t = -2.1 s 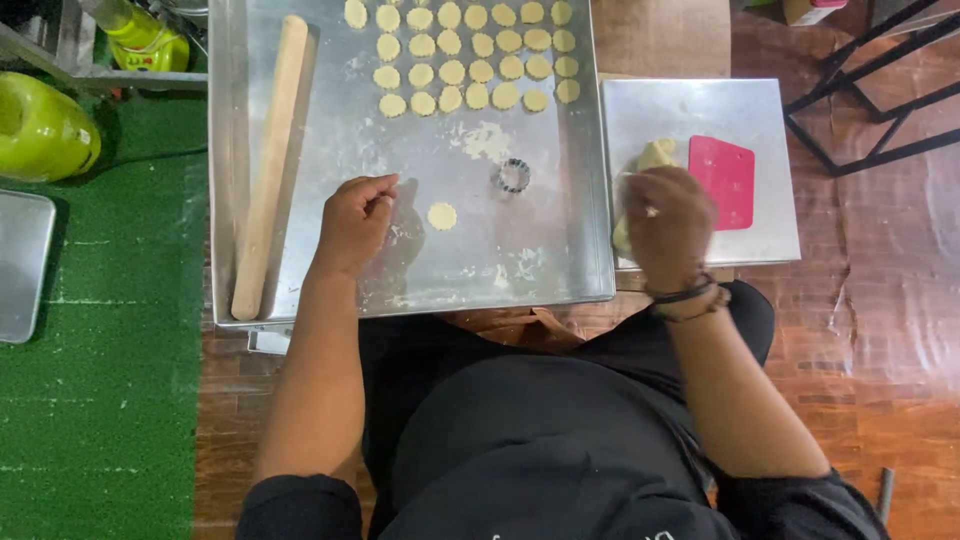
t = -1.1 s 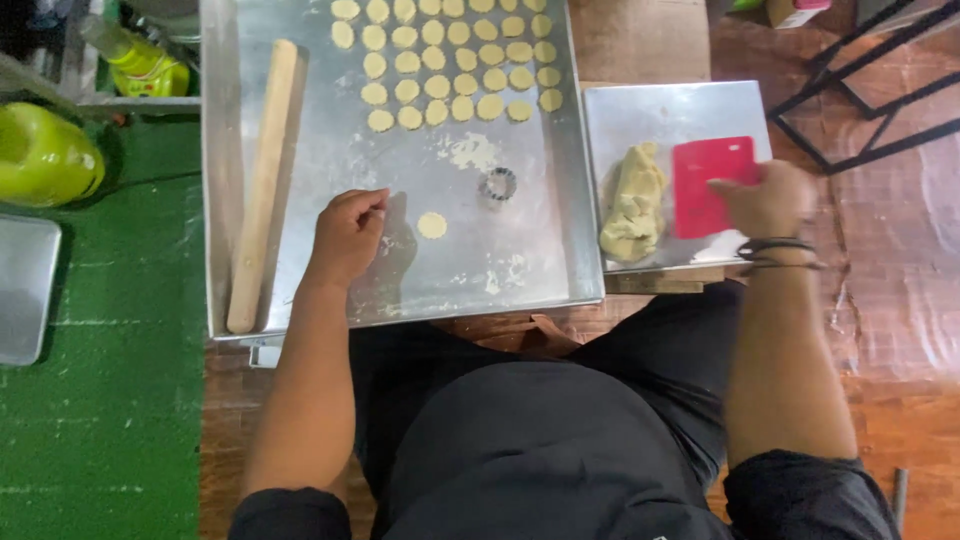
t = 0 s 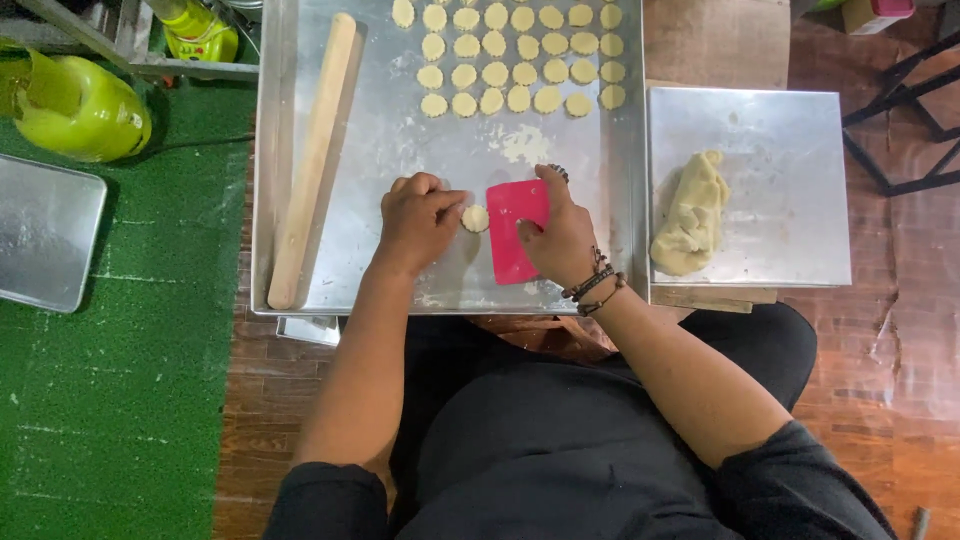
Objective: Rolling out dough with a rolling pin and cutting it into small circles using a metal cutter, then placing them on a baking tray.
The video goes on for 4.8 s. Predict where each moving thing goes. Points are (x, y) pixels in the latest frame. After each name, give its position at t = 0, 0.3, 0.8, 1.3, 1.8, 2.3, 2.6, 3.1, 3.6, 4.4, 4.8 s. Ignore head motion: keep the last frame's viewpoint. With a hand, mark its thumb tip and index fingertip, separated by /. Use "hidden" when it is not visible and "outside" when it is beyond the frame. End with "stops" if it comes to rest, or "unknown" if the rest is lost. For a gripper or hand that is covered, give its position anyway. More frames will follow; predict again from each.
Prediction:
pink plastic dough scraper: (521, 231) (524, 226) (520, 235) (525, 230) (519, 236) (520, 233) (514, 238) (511, 242) (509, 248) (517, 242) (519, 237)
small cut dough circle: (475, 218) (475, 218) (475, 218) (475, 218) (475, 218) (475, 218) (472, 219) (473, 219) (464, 228) (413, 78) (417, 43)
left hand: (461, 207)/(465, 201) (460, 206)/(466, 200) (459, 205)/(466, 200) (454, 208)/(463, 197) (449, 210)/(461, 197) (439, 210)/(459, 198) (435, 211)/(458, 198) (434, 210)/(459, 193) (450, 225)/(462, 191) (412, 84)/(404, 66) (408, 47)/(405, 40)
right hand: (525, 227)/(540, 171) (529, 221)/(546, 165) (527, 229)/(533, 175) (532, 224)/(536, 168) (526, 229)/(524, 175) (529, 224)/(530, 174) (519, 232)/(522, 178) (510, 234)/(517, 182) (511, 240)/(514, 185) (522, 243)/(526, 188) (526, 243)/(526, 191)

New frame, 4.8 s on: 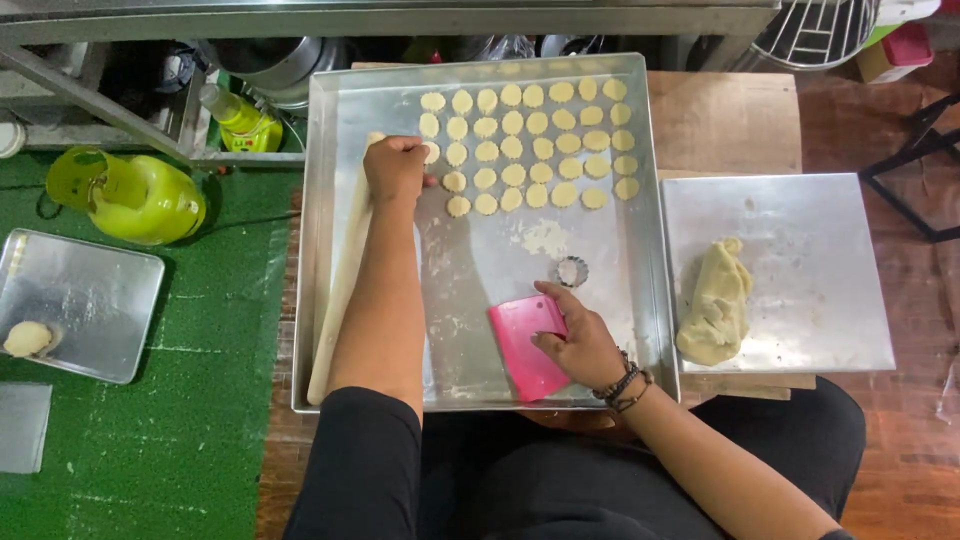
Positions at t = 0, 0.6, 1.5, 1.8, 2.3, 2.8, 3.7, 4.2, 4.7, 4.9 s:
pink plastic dough scraper: (533, 347) (545, 340) (840, 315) stops
left hand: (423, 151)/(420, 144) (421, 169)/(405, 154) (530, 336)/(518, 306) (548, 358)/(543, 332) (659, 390)/(675, 349) outside outside/(817, 516) outside/(811, 510) outside/(819, 492) outside/(834, 479)
right hand: (542, 342)/(540, 289) (560, 335)/(558, 279) (725, 299)/(733, 280) (708, 300)/(707, 286) (651, 414)/(623, 427) (756, 467)/(671, 359) (630, 478)/(611, 402) (741, 408)/(648, 350) (734, 439)/(657, 388) (760, 404)/(666, 338)

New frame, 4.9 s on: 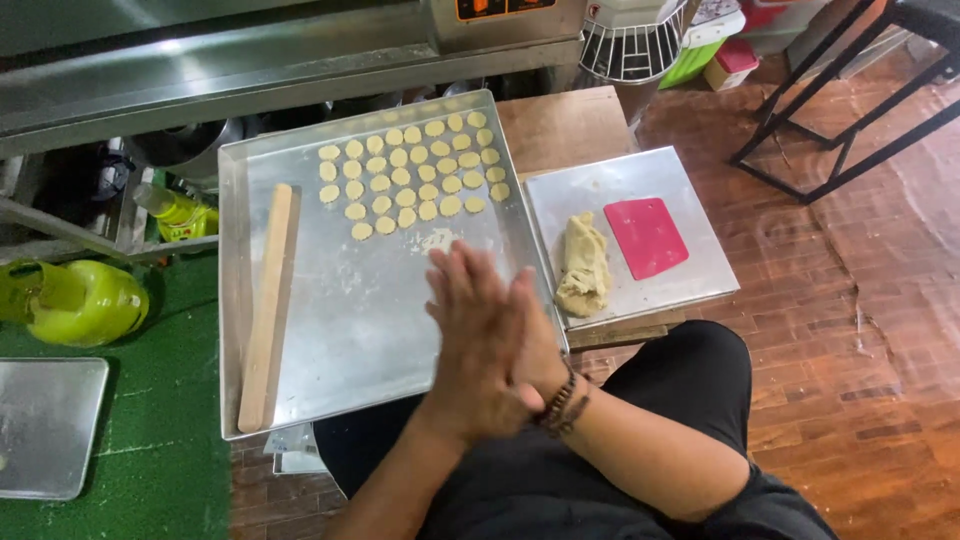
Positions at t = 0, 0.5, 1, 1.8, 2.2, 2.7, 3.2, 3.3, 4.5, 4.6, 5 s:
left hand: (553, 410)/(530, 282) (511, 399)/(496, 276) (544, 394)/(516, 277) (525, 410)/(515, 289) (501, 385)/(485, 266) (537, 382)/(509, 271) (498, 375)/(489, 271) (487, 352)/(464, 253) (533, 378)/(522, 275) (502, 351)/(488, 255) (497, 338)/(469, 245)
right hand: (527, 276)/(457, 246) (457, 351)/(422, 300) (509, 259)/(440, 245) (478, 317)/(439, 265) (521, 284)/(450, 248) (493, 253)/(434, 230) (484, 321)/(420, 294) (486, 297)/(422, 295) (480, 283)/(436, 280) (453, 306)/(412, 291) (455, 323)/(460, 305)

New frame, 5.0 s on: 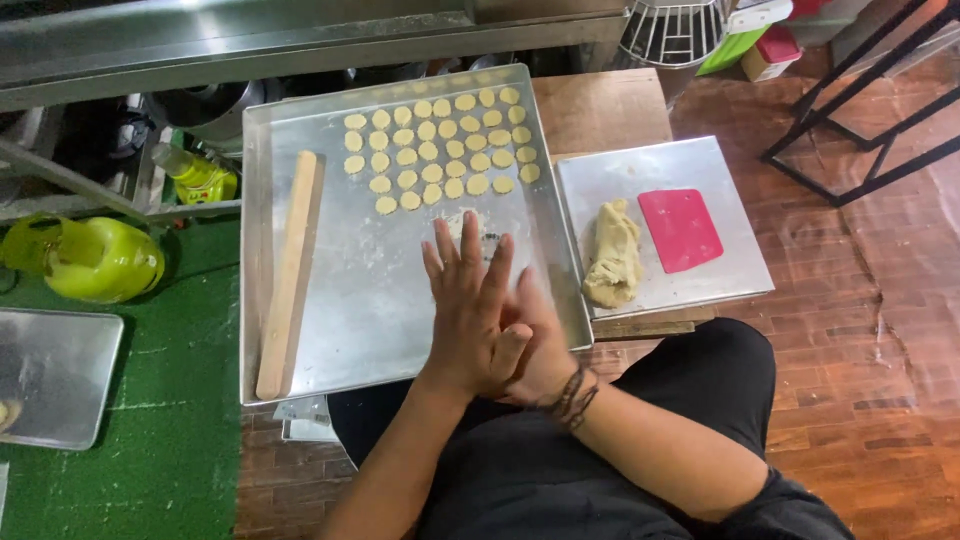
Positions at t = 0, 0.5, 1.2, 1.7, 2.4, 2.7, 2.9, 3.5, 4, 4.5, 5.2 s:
left hand: (535, 336)/(510, 237) (572, 385)/(561, 275) (549, 367)/(535, 264) (526, 327)/(492, 242) (528, 329)/(500, 243) (514, 326)/(486, 238) (534, 357)/(515, 255) (570, 371)/(546, 266) (530, 349)/(515, 245) (555, 360)/(528, 257) (566, 375)/(542, 270)
right hand: (486, 315)/(492, 296) (543, 248)/(476, 236) (528, 261)/(472, 263) (526, 265)/(451, 268) (530, 256)/(456, 250) (519, 285)/(465, 288) (476, 308)/(444, 273) (563, 344)/(484, 247) (467, 329)/(451, 278) (533, 259)/(460, 242) (535, 262)/(456, 253)

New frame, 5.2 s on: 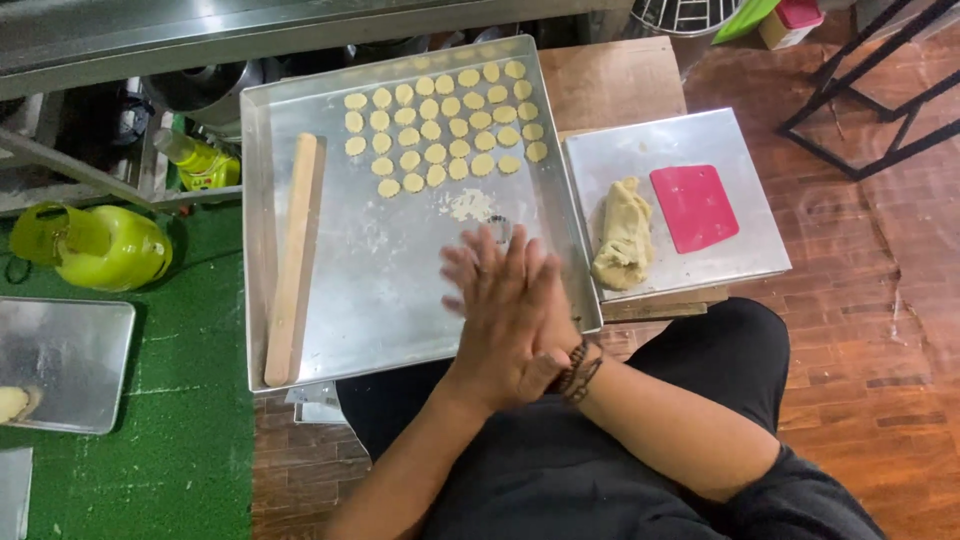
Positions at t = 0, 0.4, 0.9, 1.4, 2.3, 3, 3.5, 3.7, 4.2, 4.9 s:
left hand: (578, 362)/(555, 255) (562, 360)/(552, 253) (548, 327)/(524, 233) (559, 347)/(545, 246) (572, 341)/(546, 242) (546, 327)/(523, 234) (540, 333)/(516, 231) (567, 342)/(536, 243) (536, 331)/(514, 234) (537, 323)/(512, 229)
right hand: (547, 246)/(466, 237) (531, 255)/(475, 234) (555, 242)/(467, 244) (542, 244)/(467, 238) (570, 276)/(495, 225) (541, 310)/(511, 231) (484, 290)/(450, 267) (530, 251)/(450, 250) (539, 244)/(462, 243) (559, 239)/(478, 233)

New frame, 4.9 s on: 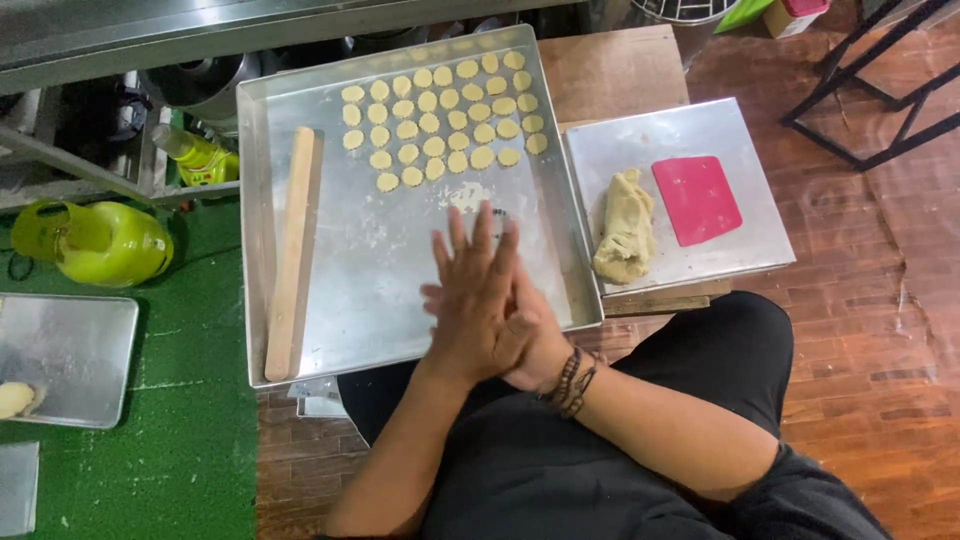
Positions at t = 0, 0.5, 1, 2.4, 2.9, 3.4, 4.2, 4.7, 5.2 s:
small dough ball: hidden hidden hidden hidden (478, 293) (434, 276) (425, 275) stops
wooden rolling pin: (291, 252) (291, 252) (291, 252) (291, 252) (291, 252) (291, 252) (303, 242) (367, 250) (368, 265)
left hand: (539, 321)/(513, 225) (563, 340)/(540, 241) (536, 323)/(518, 226) (489, 281)/(480, 212) (479, 301)/(485, 286) (434, 286)/(435, 272) (317, 275)/(295, 239) (371, 281)/(392, 256) (385, 293)/(398, 270)
right hand: (561, 234)/(478, 229) (531, 227)/(461, 220) (550, 237)/(463, 241) (487, 268)/(435, 270) (487, 260)/(471, 252) (501, 252)/(493, 249) (513, 231)/(511, 221) (507, 226)/(496, 212) (482, 287)/(472, 255)

